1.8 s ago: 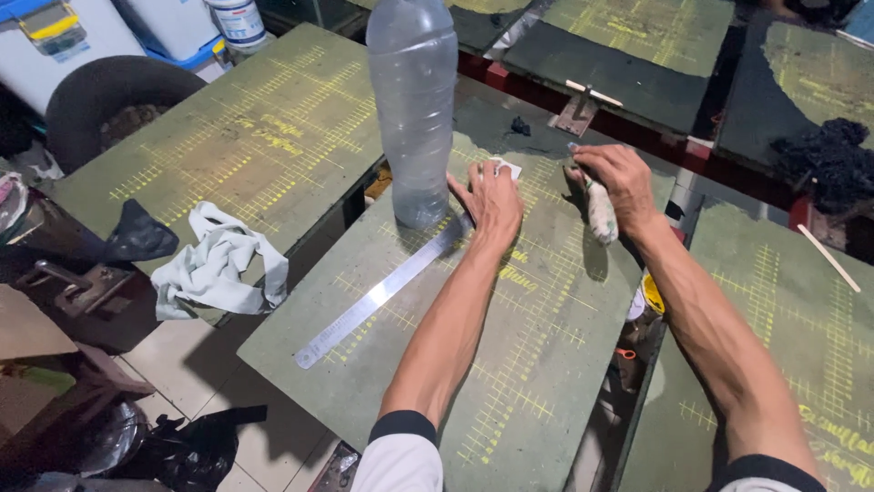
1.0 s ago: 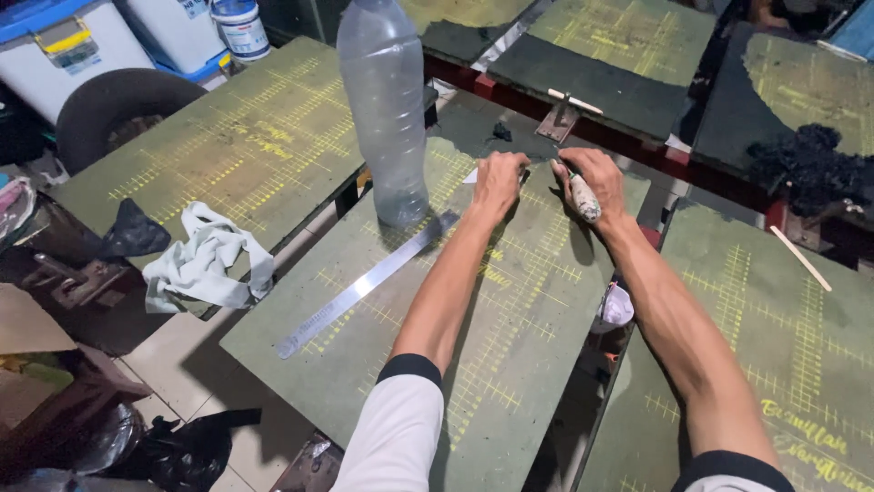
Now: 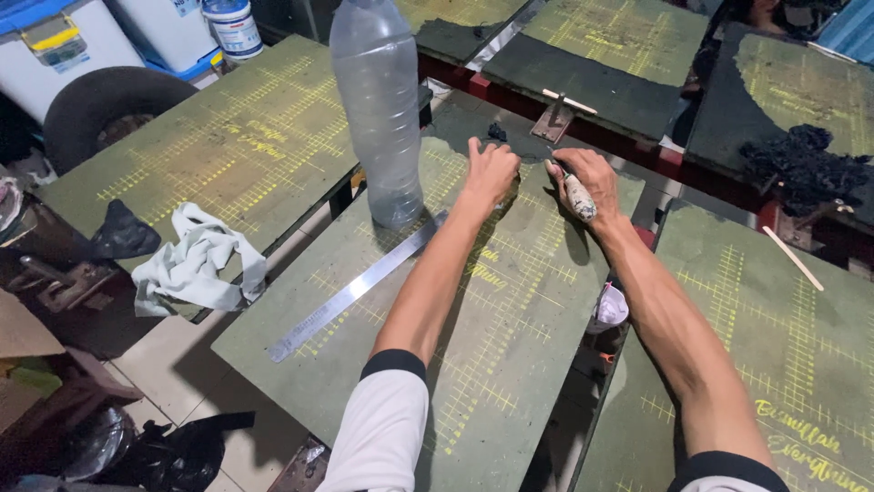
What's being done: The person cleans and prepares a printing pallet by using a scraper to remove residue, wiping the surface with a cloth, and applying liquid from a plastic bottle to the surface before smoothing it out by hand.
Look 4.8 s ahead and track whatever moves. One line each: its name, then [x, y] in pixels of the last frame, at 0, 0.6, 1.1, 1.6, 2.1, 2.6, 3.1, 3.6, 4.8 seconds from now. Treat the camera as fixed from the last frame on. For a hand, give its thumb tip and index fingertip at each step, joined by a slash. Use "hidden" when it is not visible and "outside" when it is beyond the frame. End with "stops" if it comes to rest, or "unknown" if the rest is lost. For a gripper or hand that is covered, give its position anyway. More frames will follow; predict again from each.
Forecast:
left hand: [512, 172]/[512, 170] [509, 169]/[514, 166] [484, 167]/[483, 163] [473, 180]/[468, 173] [466, 191]/[460, 175] [467, 186]/[471, 194] [471, 191]/[469, 161] [461, 153]/[483, 175] [530, 244]/[529, 220]
right hand: [551, 165]/[551, 156] [551, 164]/[553, 156] [546, 166]/[548, 157] [547, 166]/[547, 159] [546, 166]/[546, 158] [544, 167]/[544, 160] [544, 167]/[544, 159] [541, 165]/[544, 150] [540, 179]/[537, 176]

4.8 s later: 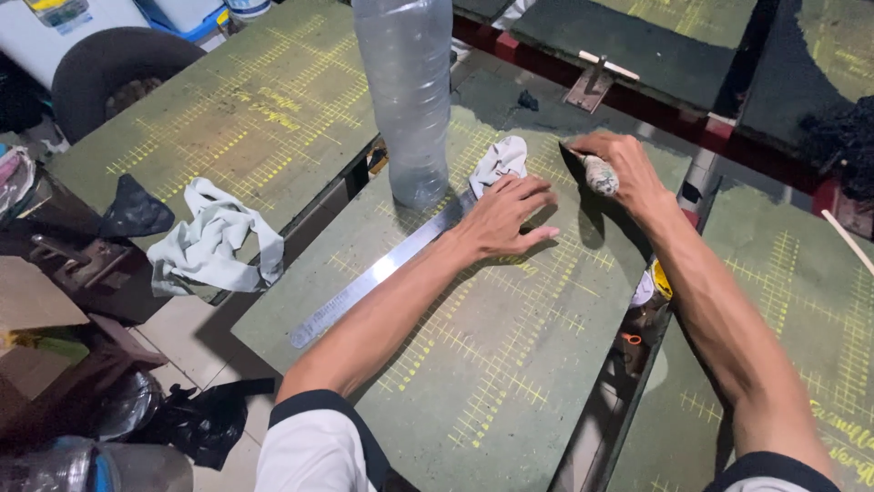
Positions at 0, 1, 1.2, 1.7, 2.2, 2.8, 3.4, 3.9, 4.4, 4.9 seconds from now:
metal scraper with paint-stained handle: [591, 168] [595, 182] [590, 178] [594, 181] [586, 182] [581, 183] [576, 180] [579, 181] [582, 181] [574, 177]
small white cloth: [500, 163] [508, 153] [508, 151] [464, 236] [438, 254] stops
left hand: [559, 229]/[558, 202] [503, 180]/[502, 170] [499, 177]/[505, 163] [471, 200]/[474, 217] [524, 161]/[527, 162] [512, 153]/[511, 148] [456, 238]/[456, 227] [506, 150]/[508, 155] [512, 151]/[515, 150] [437, 246]/[435, 250]
right hand: [571, 156]/[568, 153] [569, 160]/[569, 152] [569, 153]/[567, 146] [573, 152]/[568, 144] [565, 160]/[561, 149] [563, 163]/[560, 150] [560, 159]/[555, 148] [558, 157]/[556, 149] stops

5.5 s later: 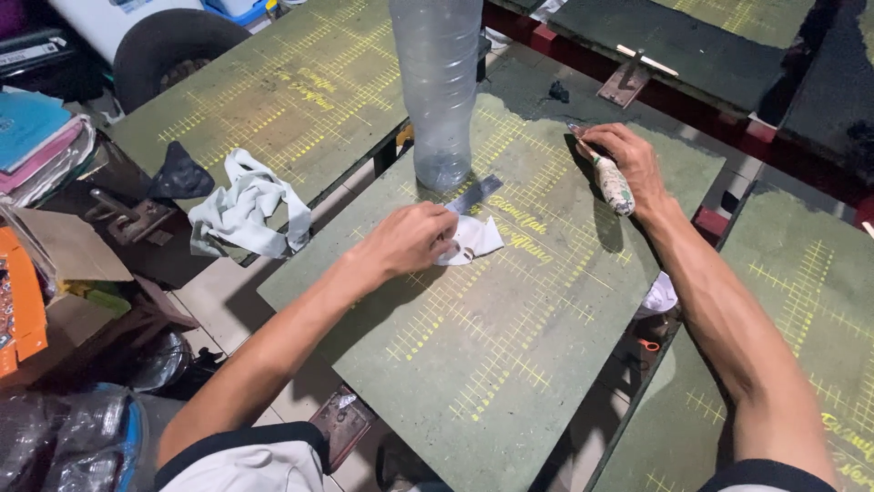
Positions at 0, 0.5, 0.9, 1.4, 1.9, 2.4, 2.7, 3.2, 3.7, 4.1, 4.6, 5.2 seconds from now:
metal scraper with paint-stained handle: [605, 174] [606, 177] [582, 177] [572, 156] [566, 152] [568, 154] [565, 153] [562, 156] [554, 153] [552, 153] [552, 147] [569, 152]
left hand: [445, 247]/[445, 238] [585, 229]/[578, 196] [595, 238]/[568, 196] [601, 241]/[568, 197] [608, 247]/[569, 193] stops
right hand: [584, 149]/[586, 143] [585, 153]/[582, 137] [566, 162]/[564, 147] [554, 143]/[551, 136] [550, 137]/[550, 132] [553, 139]/[547, 130] [548, 137]/[545, 127] [545, 141]/[542, 136] [537, 139]/[533, 136] [538, 139]/[537, 133] [539, 133]/[536, 129] [547, 138]/[543, 137]

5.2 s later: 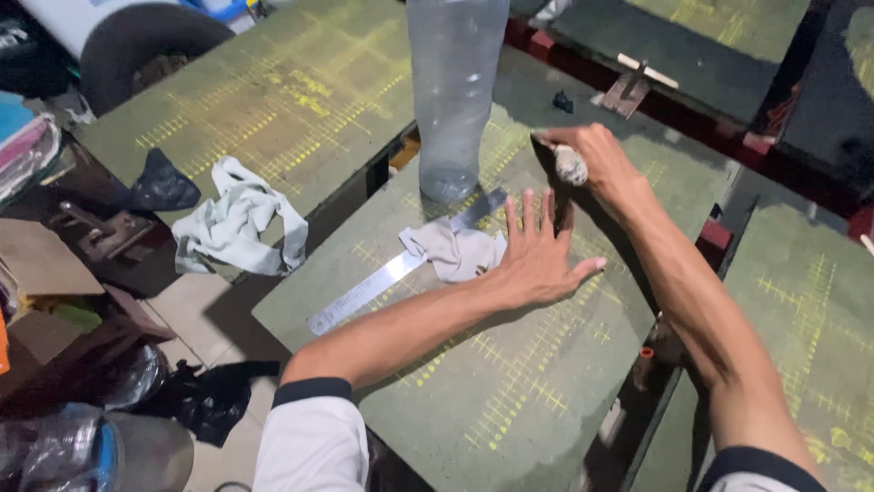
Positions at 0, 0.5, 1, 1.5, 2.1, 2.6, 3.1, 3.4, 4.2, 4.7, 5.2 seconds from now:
metal scraper with paint-stained handle: [565, 160] [555, 158] [553, 161] [559, 159] [553, 161] [548, 158] [549, 160] [546, 163] [569, 158] [536, 203] [527, 213]
small white cloth: [455, 250] [455, 250] [455, 250] [455, 250] [455, 250] [455, 250] [455, 250] [455, 250] [487, 262] [467, 254] [450, 245]
left hand: [608, 262]/[569, 208] [610, 265]/[570, 210] [605, 263]/[568, 208] [609, 263]/[571, 209] [610, 265]/[571, 212] [611, 264]/[572, 209] [611, 259]/[574, 207] [609, 259]/[572, 210] [491, 261]/[463, 244] [435, 243]/[431, 242] [425, 228]/[427, 212]
right hand: [543, 146]/[538, 145] [538, 140]/[535, 137] [536, 144]/[535, 136] [536, 145]/[538, 143] [537, 144]/[537, 137] [535, 144]/[535, 134] [533, 142]/[535, 133] [531, 146]/[534, 137] [556, 198]/[566, 184] [529, 227]/[542, 188] [491, 227]/[492, 220]

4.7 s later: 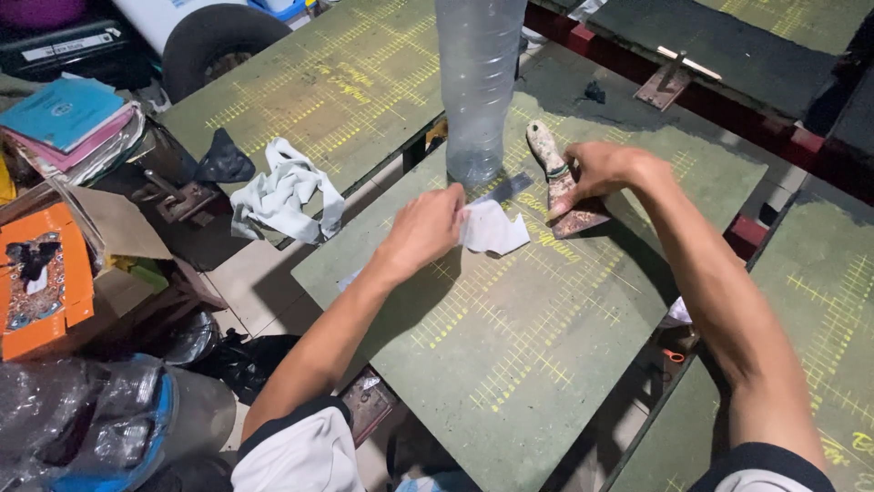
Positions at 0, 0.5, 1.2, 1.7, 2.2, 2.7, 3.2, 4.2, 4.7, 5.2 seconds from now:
metal scraper with paint-stained handle: [557, 178] [521, 169] stops
small white cloth: [490, 228] [474, 216] [465, 221] [484, 232] [436, 223] [456, 224] [455, 221] [462, 194] [477, 182] [482, 185]
left hand: [461, 217]/[458, 217] [451, 199]/[455, 185] [440, 198]/[450, 190] [475, 238]/[476, 231] [513, 251]/[513, 249] [390, 231]/[386, 234] [406, 237]/[397, 205] [453, 203]/[456, 173] [408, 173]/[394, 149] [469, 206]/[471, 173]
right hand: [556, 211]/[573, 175] [515, 203]/[518, 198] [512, 255]/[519, 256] [502, 230]/[505, 244] [529, 221]/[520, 224] [481, 219]/[481, 201] [487, 233]/[510, 207] [480, 184]/[476, 158] [477, 169]/[485, 154] [481, 171]/[483, 171]

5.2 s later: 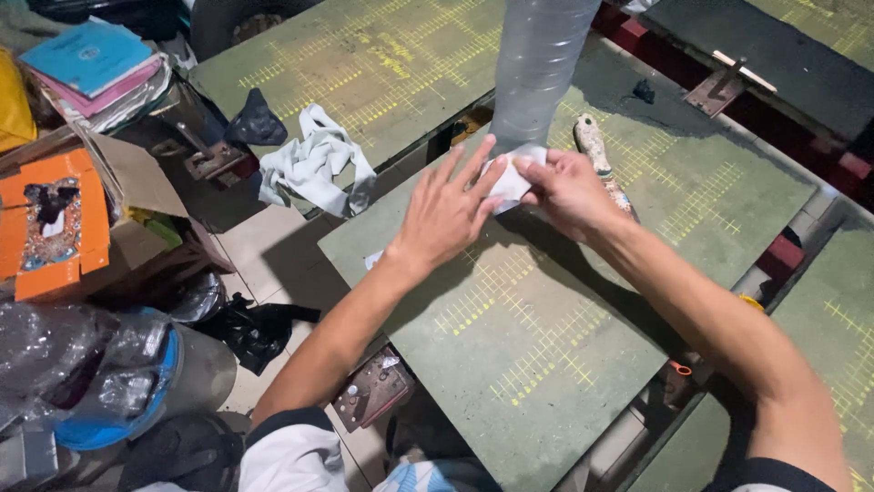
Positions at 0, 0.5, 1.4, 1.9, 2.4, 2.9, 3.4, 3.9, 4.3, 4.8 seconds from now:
small white cloth: [513, 178] [514, 165] [516, 172] [514, 174] [514, 176] [515, 174] [514, 176] [506, 186] [497, 181] [498, 187]
left hand: [501, 199]/[506, 164] [427, 174]/[424, 169] [363, 200]/[366, 177] [431, 212]/[431, 217] [470, 235]/[470, 234] [480, 233]/[486, 229] [415, 150]/[405, 158] [473, 181]/[479, 133] [425, 230]/[401, 213] [496, 181]/[499, 173]
right hand: [516, 163]/[517, 163] [530, 151]/[529, 149] [524, 151]/[525, 143] [522, 155]/[523, 148] [523, 156]/[525, 148] [526, 154]/[526, 146] [519, 158]/[520, 147] [512, 165]/[509, 166] [511, 165]/[504, 159] [504, 165]/[508, 164]

